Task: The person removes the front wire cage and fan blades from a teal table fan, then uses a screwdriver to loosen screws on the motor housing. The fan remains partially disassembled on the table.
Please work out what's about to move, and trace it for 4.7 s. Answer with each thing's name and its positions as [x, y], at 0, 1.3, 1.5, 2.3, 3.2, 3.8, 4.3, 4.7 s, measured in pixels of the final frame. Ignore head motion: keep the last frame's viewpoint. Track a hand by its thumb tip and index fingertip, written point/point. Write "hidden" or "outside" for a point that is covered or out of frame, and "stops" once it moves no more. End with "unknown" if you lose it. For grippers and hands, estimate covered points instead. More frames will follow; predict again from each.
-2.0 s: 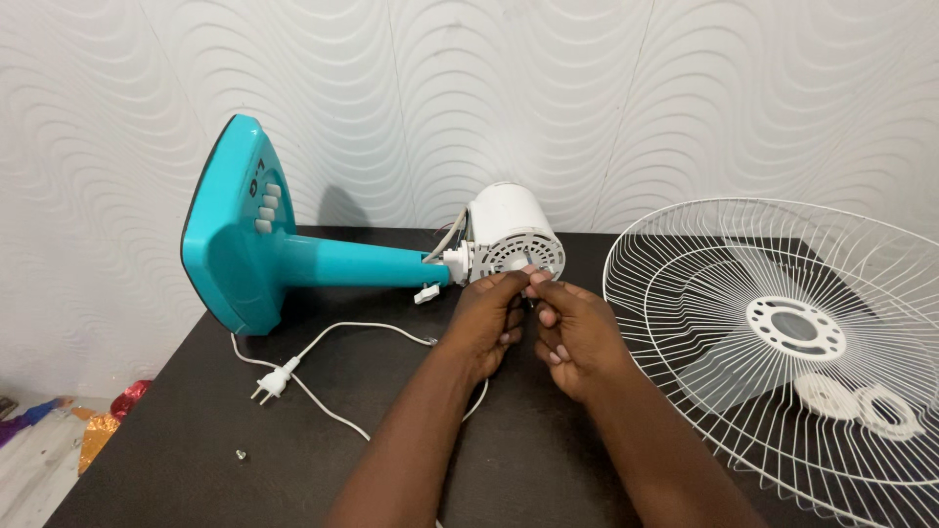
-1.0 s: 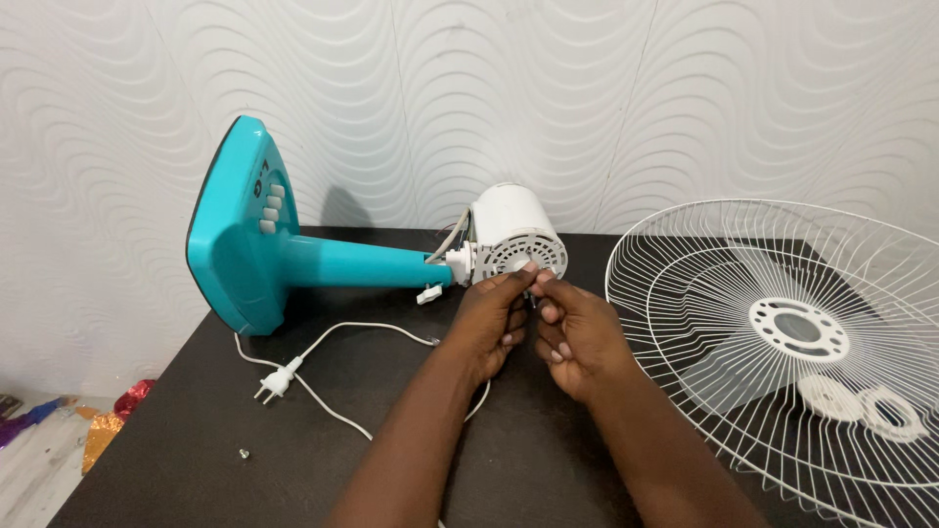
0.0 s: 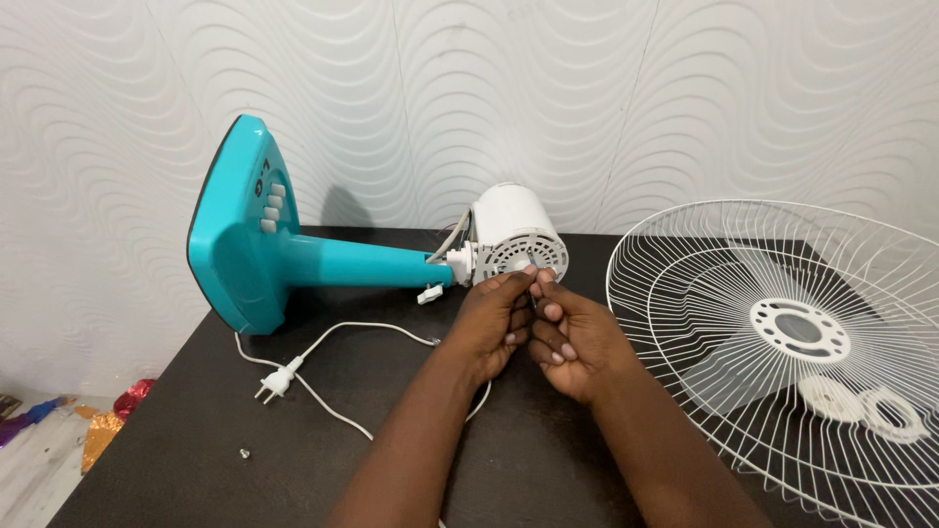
right hand: [549, 274]/[540, 291] [547, 278]/[546, 296] [548, 277]/[544, 293] [554, 279]/[547, 297] [529, 295]/[539, 290] stops

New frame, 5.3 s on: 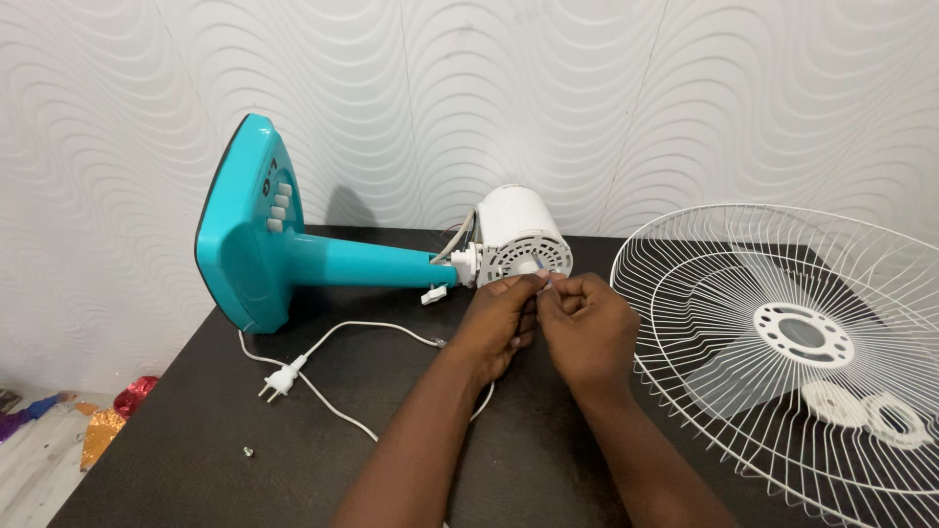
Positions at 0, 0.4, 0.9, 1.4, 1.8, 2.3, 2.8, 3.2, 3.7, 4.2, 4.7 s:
small thin metal piece: [547, 285] [549, 285] [549, 283] [543, 284] [544, 278] [541, 284] [536, 278] [498, 256] [477, 250] [468, 247] [469, 249]
left hand: [543, 272]/[562, 286] [544, 274]/[563, 287] [543, 272]/[559, 289] [540, 273]/[545, 293] [538, 275]/[548, 291] [538, 273]/[556, 289] [530, 277]/[542, 290] [504, 268]/[516, 288] [478, 259]/[495, 275] [469, 257]/[483, 275] [470, 257]/[485, 275]
right hand: [547, 289]/[554, 289] [547, 290]/[556, 288] [547, 291]/[556, 288] [543, 292]/[550, 282] [543, 296]/[552, 284] [547, 296]/[554, 280] [547, 291]/[553, 279] [528, 271]/[545, 263] [525, 259]/[539, 266] stops

